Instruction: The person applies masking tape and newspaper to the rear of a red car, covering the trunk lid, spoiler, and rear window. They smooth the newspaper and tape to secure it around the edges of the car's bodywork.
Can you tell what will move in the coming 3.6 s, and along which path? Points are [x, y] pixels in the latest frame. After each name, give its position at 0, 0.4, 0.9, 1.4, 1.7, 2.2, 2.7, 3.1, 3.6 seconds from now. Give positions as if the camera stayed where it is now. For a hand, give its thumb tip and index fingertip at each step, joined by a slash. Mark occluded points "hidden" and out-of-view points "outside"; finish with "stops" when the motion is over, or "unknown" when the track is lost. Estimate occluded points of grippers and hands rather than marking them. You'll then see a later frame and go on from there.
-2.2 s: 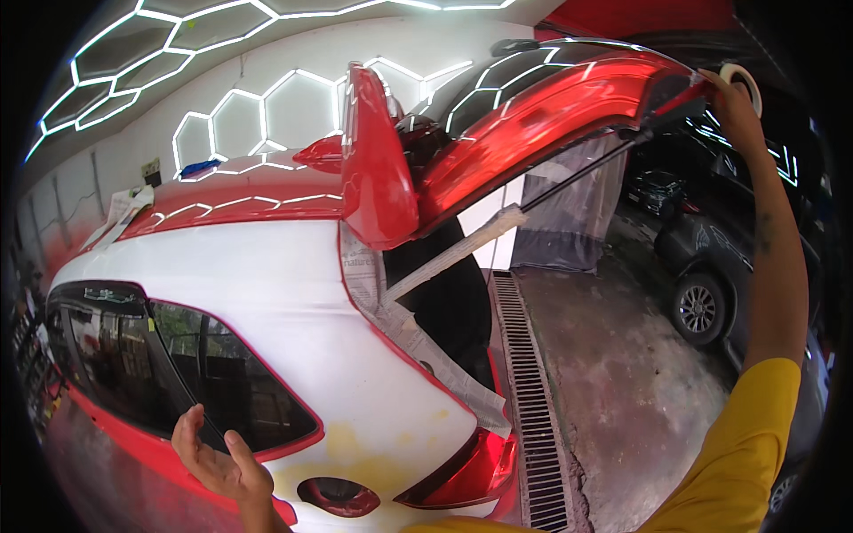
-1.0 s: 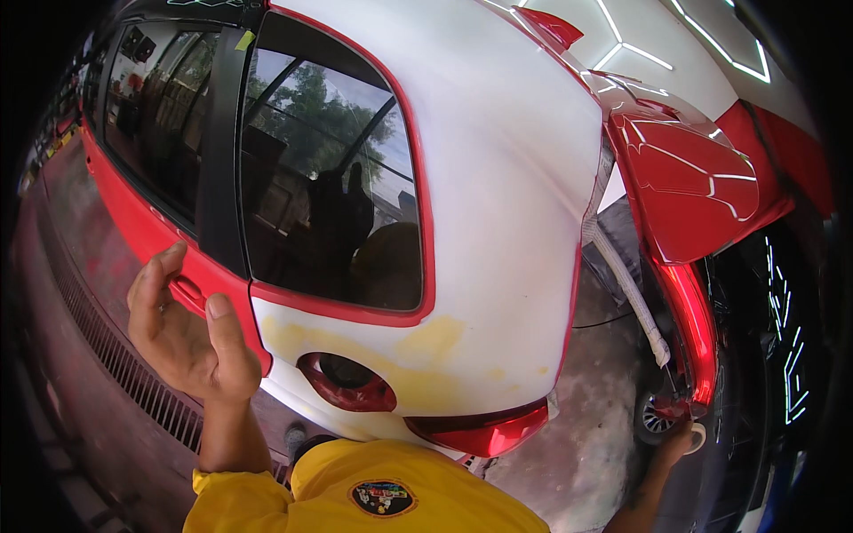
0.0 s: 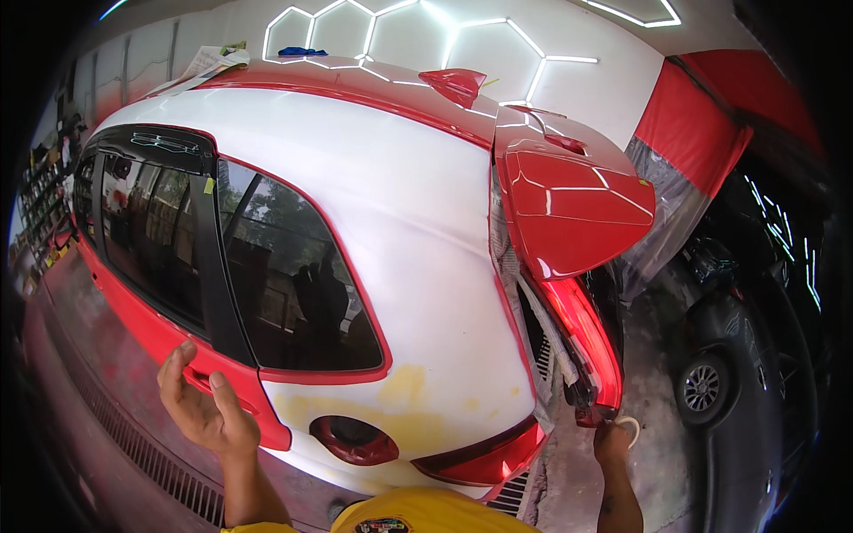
red car tailgate with spoiler: [586, 286] [573, 289] [586, 288] [577, 287] [541, 292] [528, 291] [527, 287] [530, 289] [574, 288]
roll of masking tape: [625, 432] [607, 436] [613, 437] [609, 435] [603, 435] [600, 433] [602, 429] [607, 426] [635, 421]
left hand: [213, 375]/[177, 349] [205, 381]/[174, 354] [206, 376]/[177, 352] [167, 379]/[146, 359] [170, 355]/[150, 333] [178, 356]/[165, 335] [191, 361]/[186, 341] [473, 292]/[506, 269] [519, 272]/[550, 245]
right hand: [603, 423]/[606, 431] [583, 428]/[587, 434] [589, 427]/[592, 435] [587, 430]/[590, 431] [578, 430]/[582, 432] [576, 433]/[581, 431] [576, 435]/[581, 430] [579, 434]/[585, 431] [610, 425]/[617, 427]

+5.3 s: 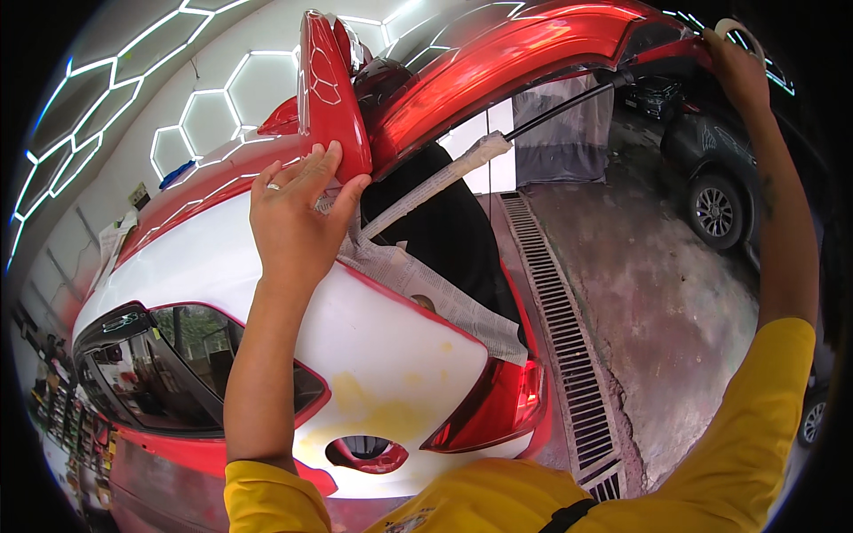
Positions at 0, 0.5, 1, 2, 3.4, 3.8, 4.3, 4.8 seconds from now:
red car tailgate with spoiler: [480, 64] [487, 55] [491, 49] stops
roll of masking tape: [740, 44] hidden hidden outside [186, 428] [190, 403] [124, 393] [125, 361]
newspaper sheet with golden picture: [116, 237] [116, 237] [116, 237] [120, 238] [162, 404] [174, 383] [169, 380] [146, 391]
left hand: [360, 183]/[337, 144] [321, 212]/[313, 147] [388, 394]/[378, 384] [102, 258]/[100, 255] [113, 383]/[109, 379] [162, 386]/[139, 359] [162, 384]/[135, 358] [132, 391]/[116, 383]

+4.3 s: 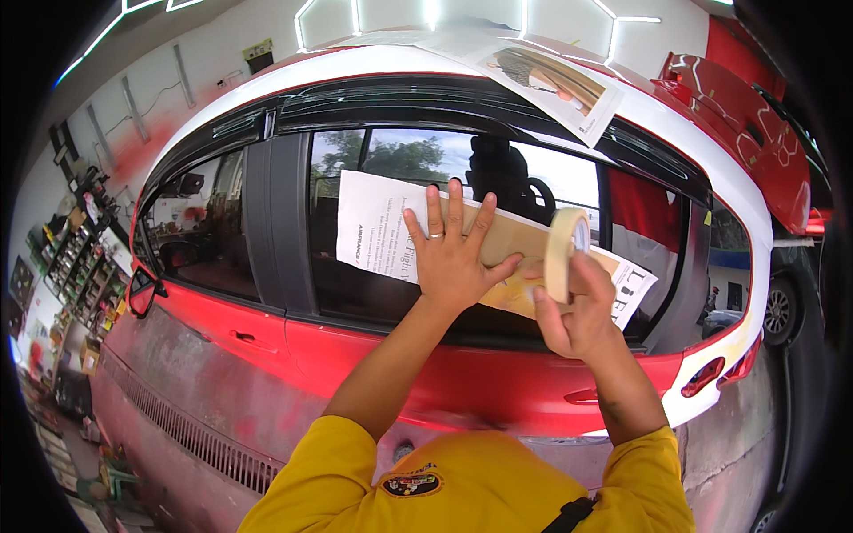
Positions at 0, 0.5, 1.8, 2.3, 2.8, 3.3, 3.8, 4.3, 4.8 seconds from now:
roll of masking tape: [568, 253] [518, 189] [550, 214] [548, 219] [528, 214] [670, 286] [656, 284] [692, 300] [683, 299]
newspaper sheet with golden picture: [493, 253] [493, 257] [471, 243] [470, 247] [481, 251] [498, 255] [503, 260] [521, 266] [517, 265]
left hand: [513, 256]/[489, 194] [478, 248]/[465, 218] [327, 157]/[327, 162] [352, 158]/[351, 162] [439, 209]/[367, 154] [446, 215]/[362, 156] [544, 261]/[506, 187] [561, 267]/[543, 199] [627, 295]/[650, 266]
right hand: [540, 287]/[571, 243] [487, 236]/[490, 209] [508, 227]/[532, 217] [529, 224]/[543, 215] [522, 222]/[533, 216] [666, 295]/[652, 271] [661, 295]/[642, 269] [691, 309]/[677, 285] [679, 309]/[673, 288]

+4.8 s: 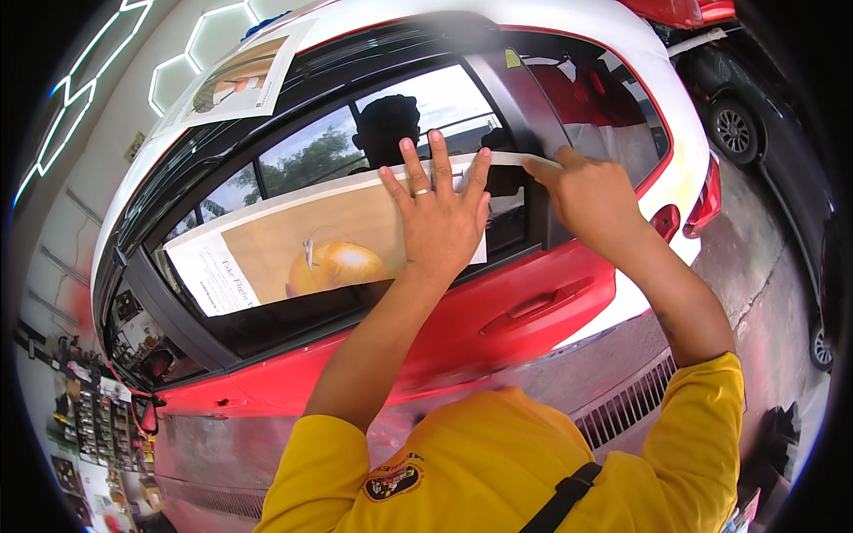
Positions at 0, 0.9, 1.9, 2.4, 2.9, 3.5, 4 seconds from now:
roll of masking tape: [553, 167] [574, 190] [635, 309] [571, 355] [644, 379] [765, 346] [821, 218]
newspaper sheet with golden picture: [333, 240] [330, 240] [329, 239] [329, 235] [215, 493] [746, 280] [775, 190]
left hand: [484, 197]/[488, 153] [419, 223]/[363, 176] [329, 222]/[278, 190] [174, 250]/[170, 247] unknown
right hand: [553, 181]/[531, 161] [583, 201]/[546, 174] [650, 281]/[660, 261] [544, 345]/[570, 317] [435, 416]/[584, 320] [719, 339]/[747, 317] [799, 215]/[801, 204]

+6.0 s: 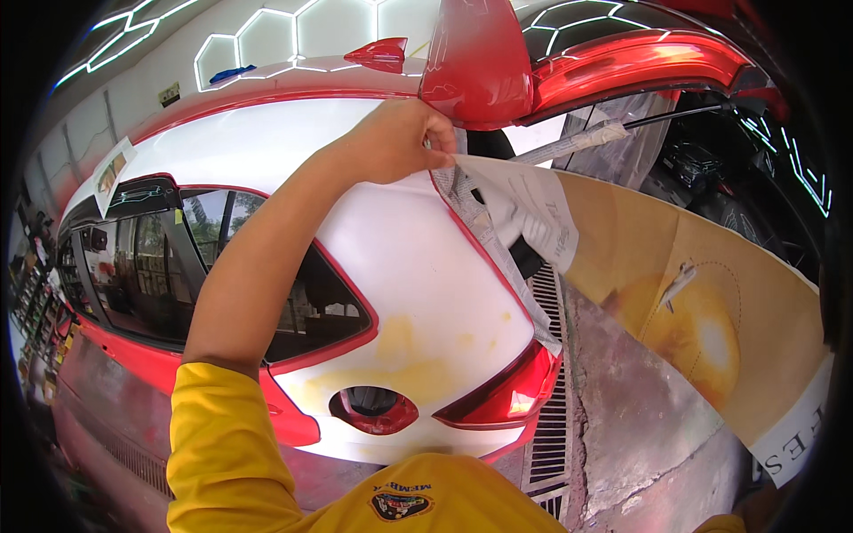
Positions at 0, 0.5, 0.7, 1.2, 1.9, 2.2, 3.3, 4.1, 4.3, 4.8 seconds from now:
roll of masking tape: hidden hidden hidden hidden [695, 270] [646, 177] [585, 149] [592, 154] [583, 164] [600, 133]
newspaper sheet with golden picture: [653, 280] [670, 209] [662, 180] [665, 178] [654, 145] [638, 102] [633, 117] [639, 119] [635, 112] [643, 107]
left hand: [448, 159]/[441, 152] [423, 153]/[414, 151] [428, 168]/[426, 170] [432, 206]/[438, 206] [445, 150]/[437, 143] [445, 145]/[442, 136] [426, 119]/[419, 113] [427, 101]/[424, 93] [419, 108]/[422, 103] [418, 105]/[422, 94]

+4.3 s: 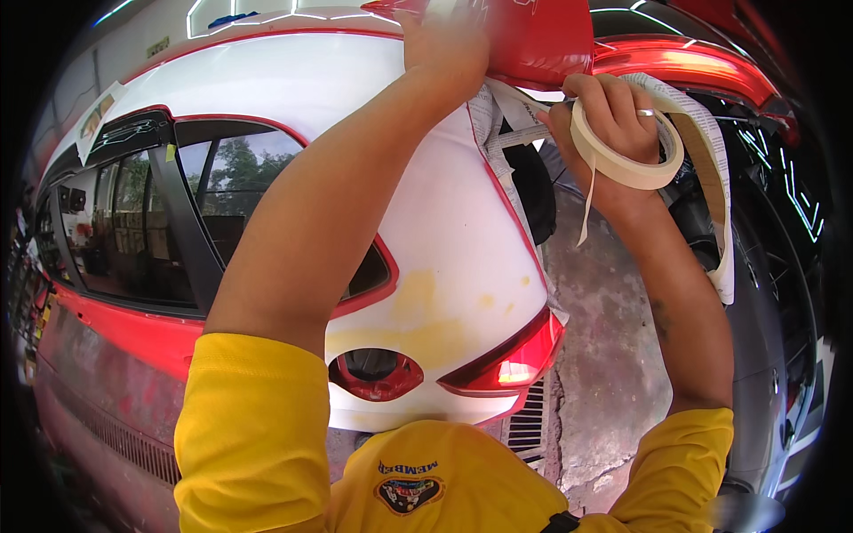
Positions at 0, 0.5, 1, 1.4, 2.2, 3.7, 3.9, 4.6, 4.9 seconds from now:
roll of masking tape: [626, 141] [645, 117] [634, 107] [724, 153] [772, 121] hidden [775, 214] [653, 119] [640, 117]
newspaper sheet with golden picture: [673, 107] [682, 104] [682, 103] [636, 113] [660, 97] [729, 100] [684, 65] [679, 65] [665, 70]
left hand: [451, 61]/[454, 56] [451, 58]/[456, 48] [450, 56]/[460, 23] [486, 82]/[503, 0] [560, 100]/[574, 75] [618, 94]/[607, 78] [624, 87]/[607, 61] [719, 79]/[707, 59] [716, 79]/[709, 63]
right hand: [552, 121]/[567, 115] [566, 102]/[585, 98] [561, 97]/[578, 88] [607, 108]/[635, 71] [707, 115]/[719, 107] unknown

